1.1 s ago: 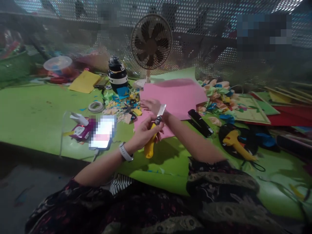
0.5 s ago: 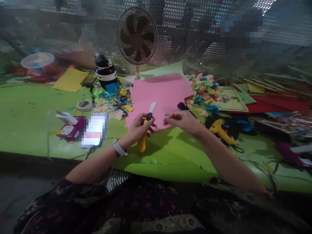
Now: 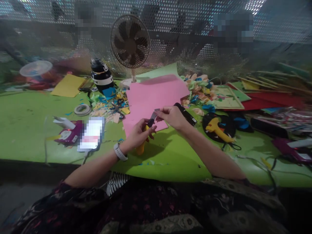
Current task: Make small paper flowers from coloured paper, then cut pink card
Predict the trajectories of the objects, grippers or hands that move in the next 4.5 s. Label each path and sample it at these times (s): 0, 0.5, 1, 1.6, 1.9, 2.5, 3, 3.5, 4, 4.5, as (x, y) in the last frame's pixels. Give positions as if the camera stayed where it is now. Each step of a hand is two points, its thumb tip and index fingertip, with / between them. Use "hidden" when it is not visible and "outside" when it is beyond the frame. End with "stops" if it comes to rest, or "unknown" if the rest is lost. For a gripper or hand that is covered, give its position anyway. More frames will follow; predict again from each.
yellow and black utility knife: (148, 129) (147, 130) (181, 116) (185, 130) (185, 130) (184, 129) (184, 129) (184, 129) (183, 132) (182, 133)
left hand: (157, 126)/(152, 124) (152, 119)/(151, 120) (157, 133)/(159, 122) (150, 135)/(157, 129) (150, 134)/(157, 129) (153, 140)/(163, 140) (148, 133)/(153, 126) unknown
right hand: (151, 111)/(157, 116) (162, 134)/(158, 131) (173, 123)/(176, 123) (182, 127)/(190, 135) (182, 127)/(190, 135) (177, 132)/(184, 131) (177, 133)/(182, 131) (179, 133)/(178, 128) (178, 135)/(178, 130) (177, 136)/(177, 132)

